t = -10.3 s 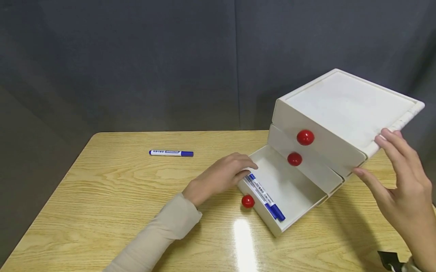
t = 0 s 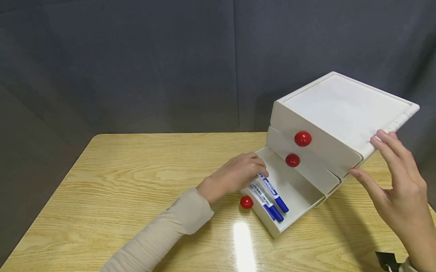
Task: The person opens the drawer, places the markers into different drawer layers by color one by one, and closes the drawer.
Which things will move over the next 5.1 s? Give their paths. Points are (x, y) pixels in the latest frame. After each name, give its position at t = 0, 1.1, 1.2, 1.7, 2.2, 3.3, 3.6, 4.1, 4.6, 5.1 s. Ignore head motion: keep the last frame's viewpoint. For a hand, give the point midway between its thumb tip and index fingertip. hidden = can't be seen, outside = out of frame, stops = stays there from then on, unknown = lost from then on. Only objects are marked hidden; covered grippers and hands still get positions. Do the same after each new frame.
white drawer with red knob: (277, 194) (277, 194) (277, 194) (277, 194) (277, 194) (277, 193) (282, 191) (287, 188) (289, 185) (292, 182)
white marker with blue cap: (264, 199) (264, 199) (264, 199) (264, 199) (264, 199) (264, 197) (269, 194) (277, 188) (288, 181) hidden
white marker with blue cap: (272, 191) (271, 194) (271, 194) (285, 183) (285, 183) (268, 192) (273, 190) (281, 184) (291, 178) hidden
left hand: (260, 174) (261, 178) (262, 177) (258, 170) (252, 175) (248, 199) (253, 196) (262, 188) (273, 180) (281, 175)

